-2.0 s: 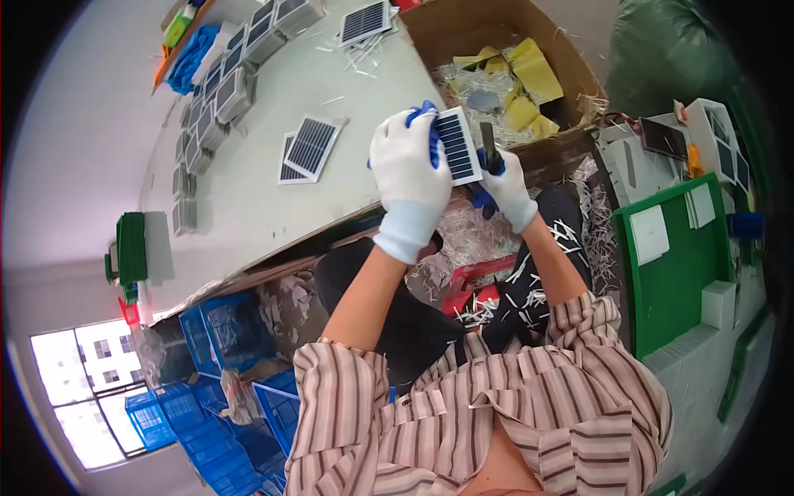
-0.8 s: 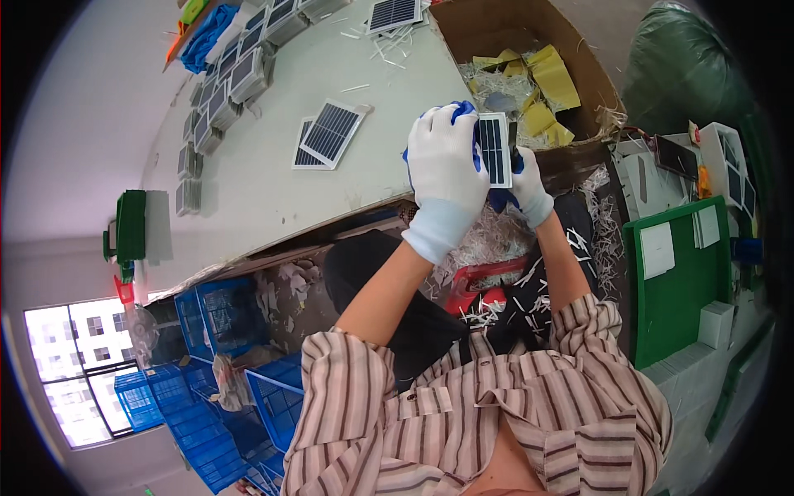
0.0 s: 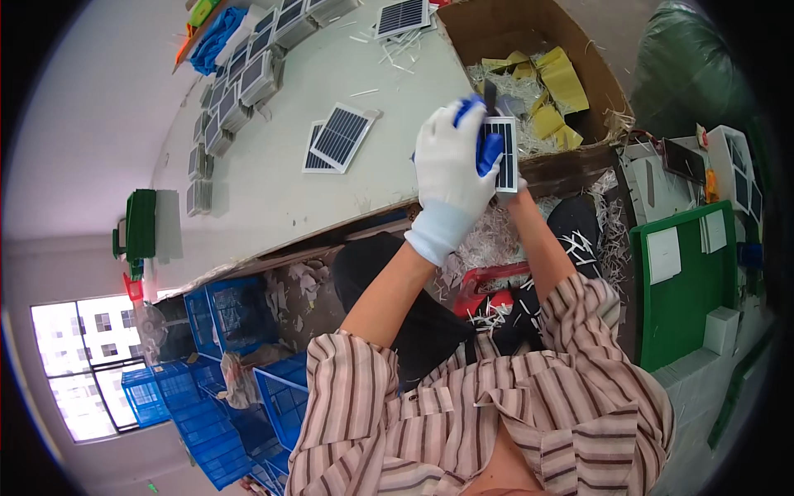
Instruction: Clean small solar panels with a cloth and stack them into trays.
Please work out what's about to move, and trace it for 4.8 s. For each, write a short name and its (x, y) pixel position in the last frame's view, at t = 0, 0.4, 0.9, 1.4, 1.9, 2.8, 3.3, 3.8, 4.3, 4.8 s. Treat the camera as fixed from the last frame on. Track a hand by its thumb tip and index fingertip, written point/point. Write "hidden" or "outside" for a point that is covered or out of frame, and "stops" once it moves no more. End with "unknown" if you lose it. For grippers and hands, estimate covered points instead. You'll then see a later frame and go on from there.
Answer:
small solar panel: (489, 154) (487, 157) (499, 146) (497, 165) (495, 160) (640, 239) (666, 259) stops
small solar panel: (341, 136) (341, 136) (341, 136) (341, 136) (341, 136) (352, 115) (423, 133) (492, 160) (491, 164) (494, 158)
black utility knife: (490, 107) (521, 180) (522, 172) (522, 165) (481, 247) (611, 175) (689, 259) (539, 173) (507, 216) (495, 240)
left hand: (486, 148)/(476, 111) (479, 144)/(486, 115) (493, 146)/(490, 112) (481, 151)/(471, 114) (486, 147)/(483, 114) (406, 132)/(374, 99) (420, 166)/(438, 134) (487, 150)/(494, 119) (483, 148)/(494, 122) (485, 145)/(491, 115)
right hand: (488, 134)/(479, 115) (492, 191)/(491, 182) (481, 137)/(494, 124) (495, 160)/(491, 154) (477, 248)/(476, 227) (593, 180)/(598, 165) (675, 259)/(681, 260) (521, 189)/(525, 185) (489, 228)/(488, 220) (478, 256)/(480, 243)

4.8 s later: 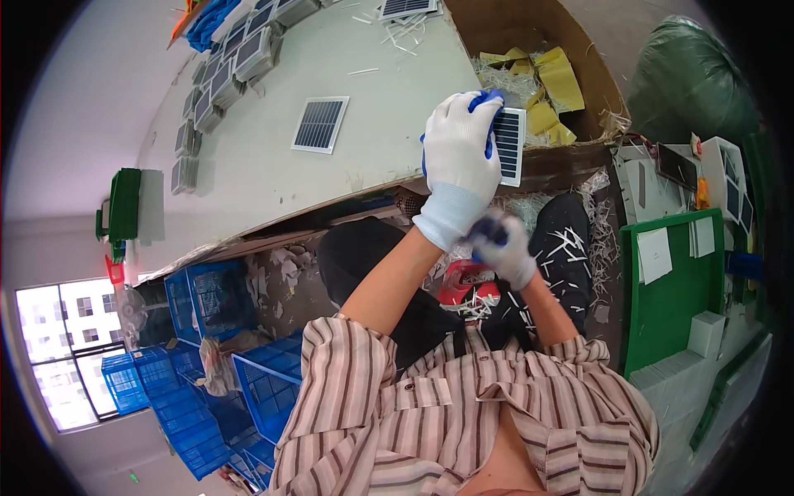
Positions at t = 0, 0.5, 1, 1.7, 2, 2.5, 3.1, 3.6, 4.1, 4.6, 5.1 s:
small solar panel: (494, 145) (494, 145) (498, 147) (499, 145) (490, 144) (496, 139) (497, 150) (502, 143) (522, 163) (656, 256) (657, 252)
small solar panel: (320, 124) (320, 124) (320, 124) (320, 124) (320, 124) (320, 124) (320, 124) (320, 124) (320, 124) (457, 134) (499, 153)
black utility knife: (486, 231) (488, 94) (522, 183) (514, 115) (519, 161) (520, 169) (522, 178) (544, 176) (569, 173) (678, 257) (535, 167)
left hand: (485, 132)/(494, 103) (497, 143)/(499, 108) (482, 135)/(488, 107) (485, 141)/(481, 102) (480, 138)/(487, 108) (495, 140)/(493, 104) (483, 138)/(489, 108) (490, 143)/(490, 107) (439, 119)/(432, 88) (445, 136)/(453, 100) (482, 138)/(493, 111)
right hand: (469, 246)/(471, 232) (500, 117)/(480, 107) (486, 196)/(484, 187) (511, 138)/(487, 128) (485, 182)/(486, 176) (483, 153)/(487, 134) (486, 194)/(487, 184) (493, 133)/(486, 120) (550, 189)/(558, 155) (666, 259)/(670, 261) (510, 179)/(516, 178)

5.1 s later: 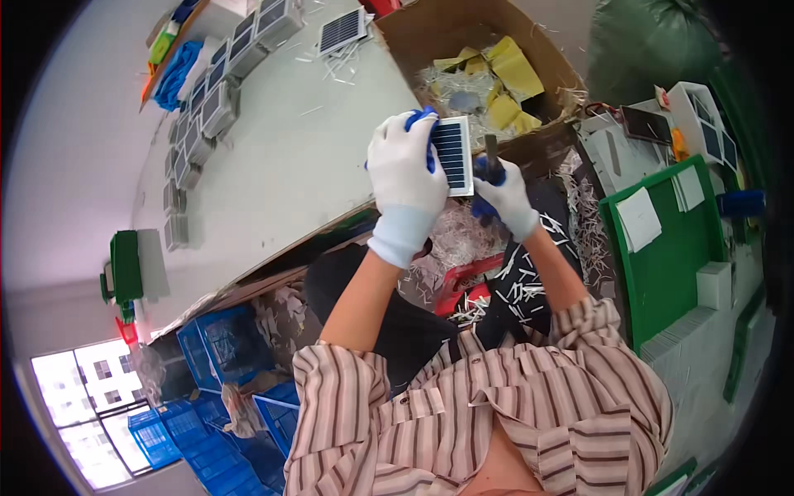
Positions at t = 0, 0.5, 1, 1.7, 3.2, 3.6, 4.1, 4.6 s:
small solar panel: (443, 157) (433, 152) (430, 158) (437, 147) (445, 155) (426, 160) (431, 150) (436, 152)
black utility knife: (493, 161) (488, 188) (473, 147) (484, 178) (512, 144) (476, 165) (476, 210) (450, 111)
right hand: (469, 179)/(477, 176) (458, 206)/(465, 187) (452, 156)/(443, 153) (456, 183)/(466, 158) (474, 163)/(475, 161) (451, 181)/(450, 176) (438, 240)/(443, 224) (453, 136)/(436, 132)

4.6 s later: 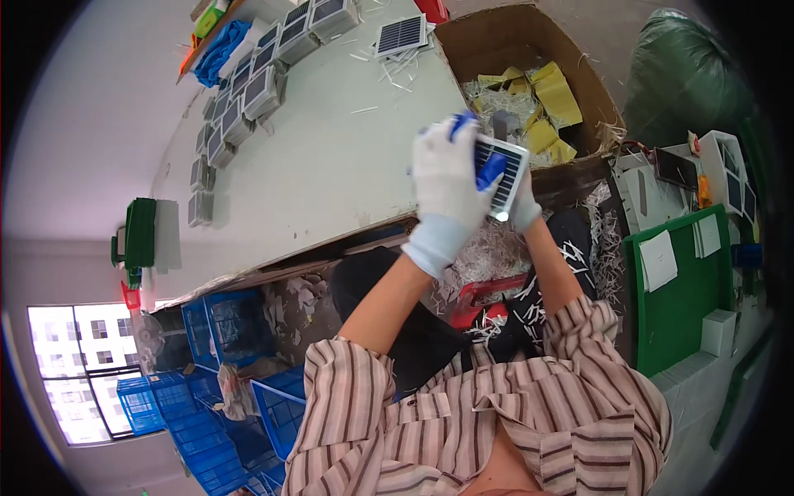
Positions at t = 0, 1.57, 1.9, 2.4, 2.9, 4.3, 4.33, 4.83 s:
small solar panel: (493, 174) (517, 183) (667, 253) (667, 264) (646, 261) hidden hidden hidden
black utility knife: (501, 131) (558, 193) (697, 254) (627, 253) (618, 237) (569, 244) (569, 244) (575, 248)
stack of white-backed solar panels: (658, 262) (658, 262) (658, 262) (658, 262) (642, 261) (707, 333) (707, 334) (709, 346)
left hand: (487, 170)/(485, 131) (480, 155)/(469, 119) (452, 147)/(443, 118) (571, 291)/(585, 249) (630, 266)/(625, 271) (580, 285)/(578, 290) (579, 286)/(577, 291) (581, 290)/(580, 296)
right hand: (501, 156)/(484, 149) (545, 191)/(541, 165) (676, 256)/(685, 257) (626, 256)/(618, 239) (651, 229)/(662, 237) (688, 338)/(713, 314) (688, 339)/(713, 314) (686, 344)/(719, 342)

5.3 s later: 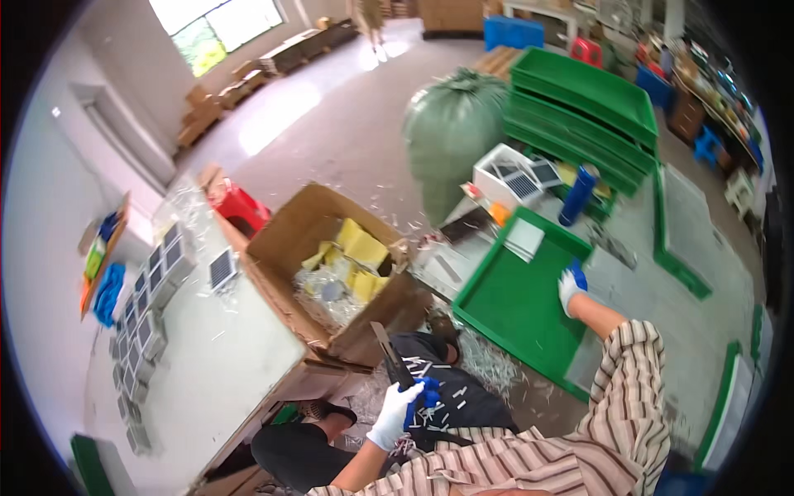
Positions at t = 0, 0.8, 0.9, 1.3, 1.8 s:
black utility knife: (396, 362) (354, 398) (351, 407) (359, 411) (380, 380)
left hand: (415, 387)/(423, 386) (384, 411)/(396, 406) (380, 419)/(394, 413) (388, 422)/(400, 416) (414, 413)/(415, 410)
right hand: (540, 288)/(535, 270) (556, 287)/(562, 259) (556, 288)/(564, 255) (571, 292)/(593, 260) (457, 350)/(440, 331)

